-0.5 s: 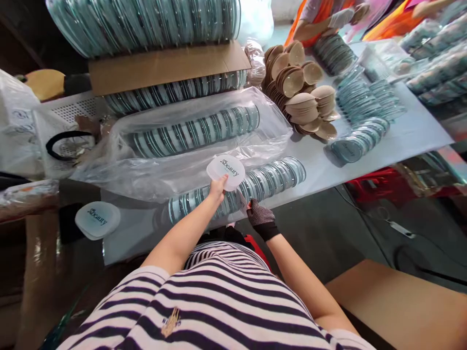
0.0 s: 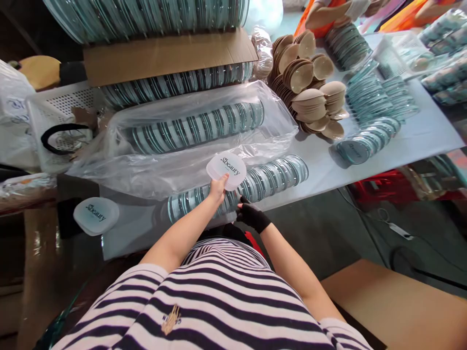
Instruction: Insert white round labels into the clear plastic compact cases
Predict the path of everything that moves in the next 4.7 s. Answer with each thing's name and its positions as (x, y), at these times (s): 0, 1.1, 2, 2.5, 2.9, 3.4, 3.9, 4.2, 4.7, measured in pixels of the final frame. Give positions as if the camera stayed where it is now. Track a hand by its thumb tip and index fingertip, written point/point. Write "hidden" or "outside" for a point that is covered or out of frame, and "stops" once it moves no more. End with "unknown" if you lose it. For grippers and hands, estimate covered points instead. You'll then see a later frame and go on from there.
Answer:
stack of white printed labels: (226, 170) (213, 173) (212, 172) (213, 172) (207, 182) (201, 175) stops
white round label: hidden (234, 217) (229, 200) hidden hidden hidden hidden hidden hidden
white round label: hidden hidden hidden hidden (216, 182) (224, 224) (217, 204) (216, 206) hidden
left hand: (228, 174)/(223, 168) (215, 175)/(212, 170) (214, 174)/(210, 170) (217, 176)/(211, 171) (215, 188)/(212, 185) (203, 177)/(199, 172) (202, 178)/(199, 173) (201, 178)/(197, 172) (199, 178)/(194, 173)
right hand: (239, 205)/(235, 204) (238, 228)/(239, 222) (228, 207)/(228, 208) (228, 197)/(228, 199) (222, 193)/(226, 181) (230, 232)/(231, 232) (220, 213)/(223, 213) (217, 211)/(219, 210) (208, 209)/(209, 210)

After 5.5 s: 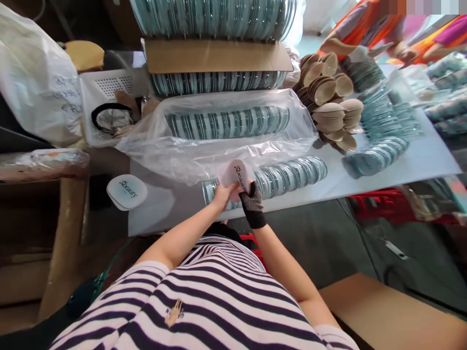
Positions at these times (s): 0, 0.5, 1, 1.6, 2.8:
stack of white printed labels: (233, 179) (224, 168) (224, 169) (218, 166) (220, 173)
white round label: (240, 176) (237, 217) (233, 204) (230, 198) hidden
left hand: (239, 183)/(235, 179) (226, 168)/(222, 164) (225, 170)/(222, 166) (219, 167)/(216, 163) (223, 172)/(221, 169)
right hand: (244, 185)/(245, 179) (242, 225)/(242, 222) (238, 209)/(241, 210) (229, 204)/(228, 205) (244, 192)/(245, 188)

